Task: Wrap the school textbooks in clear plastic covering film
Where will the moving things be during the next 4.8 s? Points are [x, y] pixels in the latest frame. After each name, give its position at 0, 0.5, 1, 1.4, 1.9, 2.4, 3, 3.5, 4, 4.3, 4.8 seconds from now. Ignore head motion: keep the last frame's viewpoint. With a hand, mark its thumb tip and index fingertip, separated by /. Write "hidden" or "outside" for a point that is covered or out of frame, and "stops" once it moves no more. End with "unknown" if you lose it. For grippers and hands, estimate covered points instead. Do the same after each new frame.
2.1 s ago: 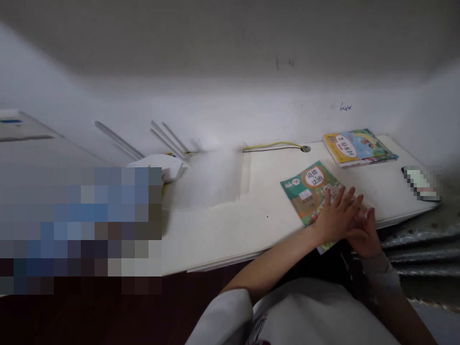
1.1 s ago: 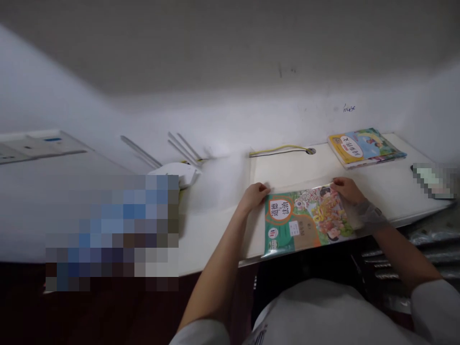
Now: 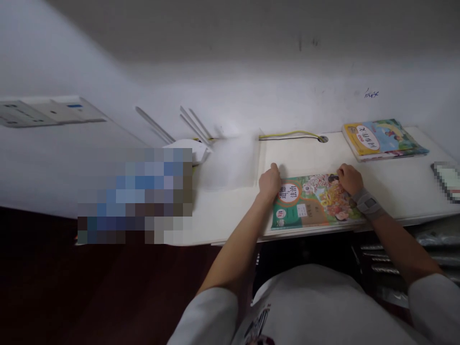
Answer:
left hand: [277, 173]/[276, 171] [308, 203]/[298, 186] [311, 201]/[301, 183] [314, 203]/[304, 184] [286, 190]/[278, 179] [279, 162]/[280, 162] [286, 174]/[289, 172] [283, 173]/[279, 174] [278, 161]/[280, 163] [311, 207]/[305, 188] [281, 179]/[279, 179]
right hand: [339, 170]/[338, 173] [340, 171]/[338, 169] [343, 166]/[340, 164] [332, 175]/[328, 164] [349, 176]/[349, 172] [341, 165]/[342, 164] [341, 164]/[342, 164] [342, 165]/[343, 164] [345, 161]/[348, 153] [322, 196]/[315, 183] [339, 166]/[341, 170]

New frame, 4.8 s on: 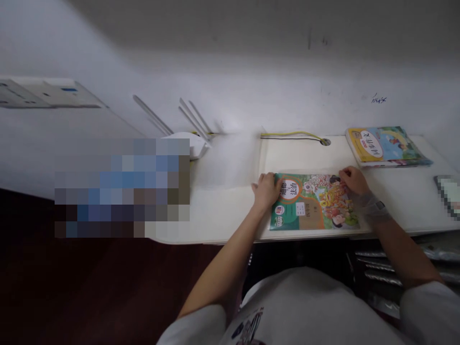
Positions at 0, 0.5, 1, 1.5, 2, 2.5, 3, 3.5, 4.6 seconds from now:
green illustrated textbook: [313, 201] [314, 201] [311, 201] [312, 198] [312, 202] [312, 190] [311, 188] [311, 186] [314, 189]
clear plastic book cover: [315, 197] [315, 198] [312, 198] [313, 196] [314, 200] [312, 190] [311, 188] stops
left hand: [281, 181]/[278, 181] [281, 170]/[278, 174] [278, 171]/[277, 170] [284, 171]/[284, 162] [315, 194]/[304, 181] [310, 181]/[306, 169] [298, 176]/[291, 166] [298, 174]/[291, 166] [294, 176]/[291, 168]
right hand: [341, 172]/[342, 176] [340, 171]/[340, 172] [337, 170]/[339, 171] [338, 169]/[338, 170] [337, 171]/[338, 161] [309, 178]/[310, 169] [322, 175]/[326, 164] [422, 199]/[428, 193] [298, 188]/[295, 178]

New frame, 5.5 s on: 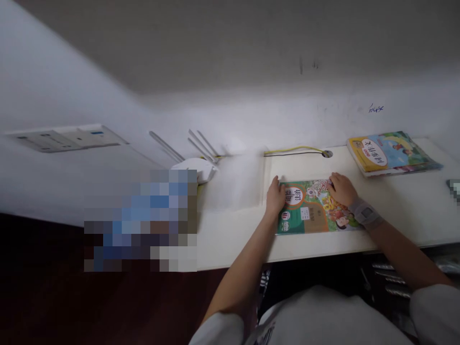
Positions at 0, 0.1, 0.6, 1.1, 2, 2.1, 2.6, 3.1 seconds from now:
left hand: [283, 186]/[279, 176] [281, 185]/[277, 176] [287, 183]/[278, 170] [289, 184]/[287, 178] [289, 181]/[284, 185] [289, 183]/[284, 185] [312, 180]/[311, 180] [313, 179]/[311, 181]
right hand: [328, 184]/[328, 181] [328, 185]/[328, 182] [328, 183]/[328, 180] [332, 180]/[331, 176] [341, 172]/[346, 181] [340, 173]/[346, 181] [340, 174]/[345, 182] [338, 177]/[338, 172]

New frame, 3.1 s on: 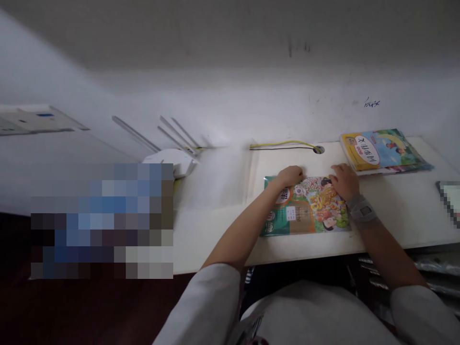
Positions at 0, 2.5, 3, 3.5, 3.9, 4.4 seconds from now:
green illustrated textbook: [305, 205] [378, 146] [380, 147] [382, 151] stops
clear plastic book cover: [305, 205] [378, 146] [380, 147] [382, 151] stops
clear plastic book cover: hidden hidden hidden hidden [209, 184] [201, 190]
left hand: [303, 178]/[301, 180] [351, 148]/[351, 147] [351, 146]/[347, 144] [206, 177]/[206, 167] [207, 206]/[190, 203] [214, 196]/[204, 179]
right hand: [329, 176]/[329, 171] [356, 195]/[353, 188] stops

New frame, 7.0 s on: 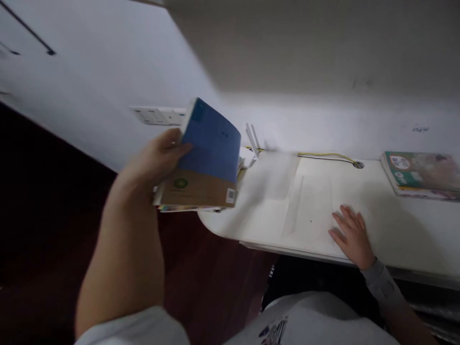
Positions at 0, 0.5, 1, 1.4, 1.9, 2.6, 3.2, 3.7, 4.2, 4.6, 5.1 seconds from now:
clear plastic book cover: [322, 206] [343, 206] stops
blue textbook: [203, 158] [308, 189] [304, 204] [307, 205] [308, 206] [321, 205] [322, 205] [323, 207] stops
left hand: [197, 144]/[192, 144] [293, 177]/[295, 167] [287, 194]/[288, 192] [287, 201]/[281, 191] [293, 208]/[283, 198] [352, 230]/[353, 211] [358, 231]/[364, 222] [373, 246]/[374, 229] [372, 248]/[376, 235] [367, 237]/[364, 214] [372, 237]/[366, 213]
right hand: [332, 232]/[333, 216] [341, 236]/[342, 221] [341, 235]/[342, 221] [341, 235]/[343, 222] [342, 236]/[343, 222] [371, 236]/[373, 220] [379, 233]/[377, 217] [376, 233]/[376, 218] [379, 232]/[375, 219] [380, 239]/[384, 225] [381, 240]/[379, 225]

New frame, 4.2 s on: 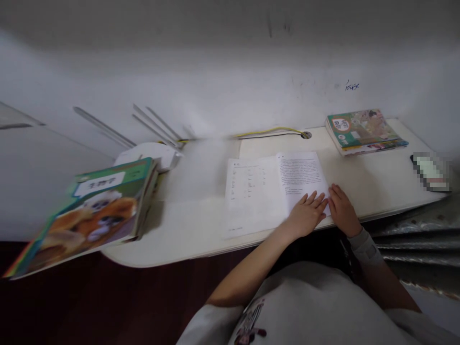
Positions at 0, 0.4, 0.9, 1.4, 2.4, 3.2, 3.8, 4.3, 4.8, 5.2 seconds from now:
blue textbook: [279, 193] [277, 192] [279, 191] [280, 192] [284, 191] [285, 191] [286, 191] [287, 191] [289, 191] [291, 190]
left hand: [325, 215]/[328, 202] [320, 207]/[315, 186] [324, 206]/[317, 184] [327, 204]/[321, 185] [331, 204]/[325, 182] unknown

